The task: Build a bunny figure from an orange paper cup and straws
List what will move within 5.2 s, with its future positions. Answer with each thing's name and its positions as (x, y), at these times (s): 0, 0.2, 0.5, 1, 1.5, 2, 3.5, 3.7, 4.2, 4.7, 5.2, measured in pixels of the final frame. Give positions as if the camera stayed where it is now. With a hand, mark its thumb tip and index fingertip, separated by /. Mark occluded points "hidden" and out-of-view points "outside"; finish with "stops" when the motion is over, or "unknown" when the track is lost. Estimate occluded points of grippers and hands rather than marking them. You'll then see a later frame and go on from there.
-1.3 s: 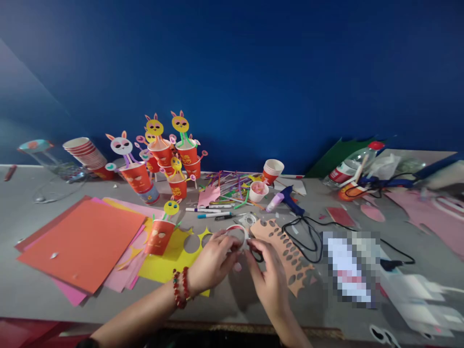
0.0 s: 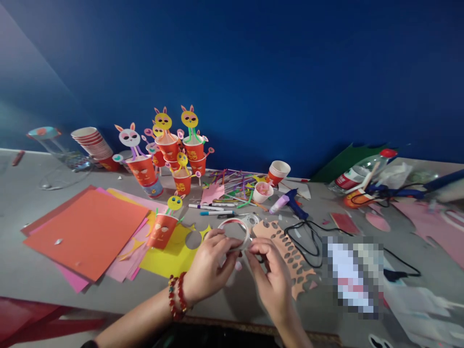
left hand: (235, 251)/(244, 248) (233, 251)/(243, 248) (235, 252)/(242, 252) (234, 248)/(239, 253) (231, 241)/(237, 243) (217, 266)/(225, 268) (219, 276)/(226, 266) (219, 276)/(226, 269) (222, 263)/(223, 263) (229, 261)/(226, 269) (229, 259)/(226, 267)
right hand: (249, 251)/(248, 255) (248, 253)/(247, 250) (246, 253)/(244, 258) (245, 255)/(242, 260) (251, 259)/(251, 263) (234, 262)/(232, 268) (235, 263)/(226, 260) (234, 264)/(227, 263) (233, 259)/(231, 265) (238, 263)/(236, 258) (280, 263)/(272, 245)

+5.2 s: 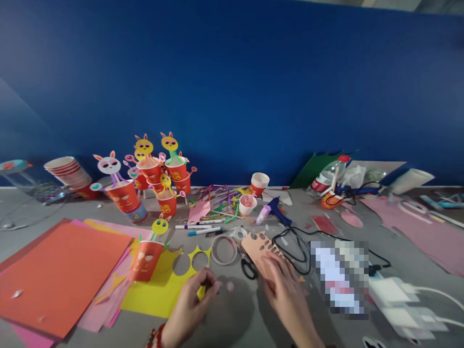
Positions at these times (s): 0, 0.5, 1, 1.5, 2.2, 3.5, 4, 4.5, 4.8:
black-handled scissors: (246, 263) (244, 260) (248, 264) (262, 264) (238, 277) stops
small pink paper circle: (218, 285) (218, 286) (217, 283) (210, 267) (213, 261) (215, 267) stops
left hand: (218, 280)/(215, 290) (220, 282)/(215, 291) (218, 280)/(215, 288) (211, 263)/(210, 271) (215, 260)/(210, 267) (219, 265)/(212, 272) stops
right hand: (270, 275)/(260, 257) (254, 266)/(254, 259) (256, 272)/(256, 273) (268, 278)/(267, 274) (248, 286)/(249, 279) stops

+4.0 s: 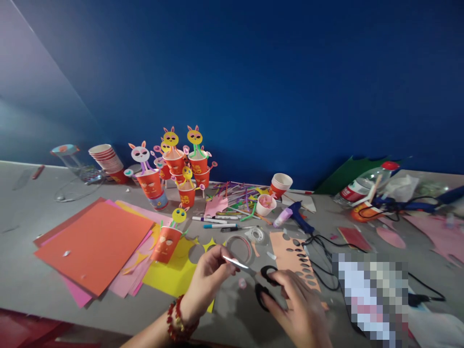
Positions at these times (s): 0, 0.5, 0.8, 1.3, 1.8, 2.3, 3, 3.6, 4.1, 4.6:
black-handled scissors: (258, 277) (259, 276) (258, 277) (259, 277) (262, 280) (267, 272) (264, 281) (266, 297) stops
small pink paper circle: (233, 263) (234, 262) (234, 263) (235, 264) (235, 265) (234, 262) (224, 267) (230, 254) (231, 250) (229, 250)
left hand: (238, 261)/(231, 267) (238, 261)/(230, 266) (238, 262)/(232, 267) (239, 263)/(230, 268) (239, 262)/(232, 268) (237, 259)/(231, 267) (227, 263)/(226, 263) (231, 254)/(230, 250) (234, 248)/(228, 256) (228, 250)/(226, 258)
right hand: (267, 286)/(268, 279) (269, 285)/(270, 279) (266, 285)/(266, 278) (266, 284)/(267, 279) (268, 286)/(269, 285) (269, 285)/(273, 280) (269, 287)/(276, 290) (231, 251)/(235, 260) (233, 249)/(236, 259) (235, 249)/(235, 249)

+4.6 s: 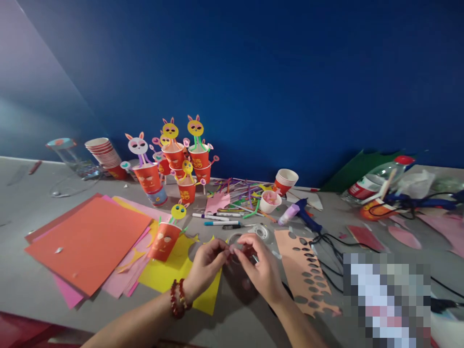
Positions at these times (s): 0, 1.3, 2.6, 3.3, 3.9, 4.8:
small pink paper circle: (232, 248) (233, 256) (233, 255) (234, 254) (235, 255) (260, 266)
left hand: (230, 248)/(228, 256) (229, 255)/(230, 262) (231, 254)/(229, 258) (236, 251)/(230, 256) (237, 252)/(229, 256) (232, 278)/(237, 280)
right hand: (238, 247)/(238, 246) (239, 254)/(235, 258) (241, 253)/(236, 258) (238, 252)/(242, 259) (238, 253)/(241, 258) (263, 262)/(272, 274)

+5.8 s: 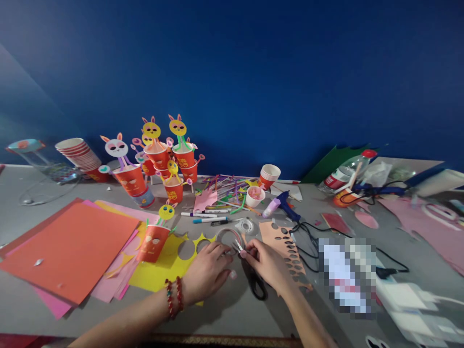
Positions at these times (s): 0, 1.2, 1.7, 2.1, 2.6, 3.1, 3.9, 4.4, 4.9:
white marker with blue ends: (210, 219) (215, 218) (266, 269) (284, 285) (278, 253) (268, 249) stops
left hand: (227, 270)/(234, 263) (203, 226)/(206, 224) (242, 275)/(240, 273) (252, 286)/(242, 311) (236, 261)/(233, 266) (234, 261)/(243, 256) stops
right hand: (243, 251)/(247, 253) (242, 258)/(244, 262) (249, 260)/(249, 273) (263, 275)/(267, 297) (256, 251)/(262, 257) (254, 246)/(256, 253) stops

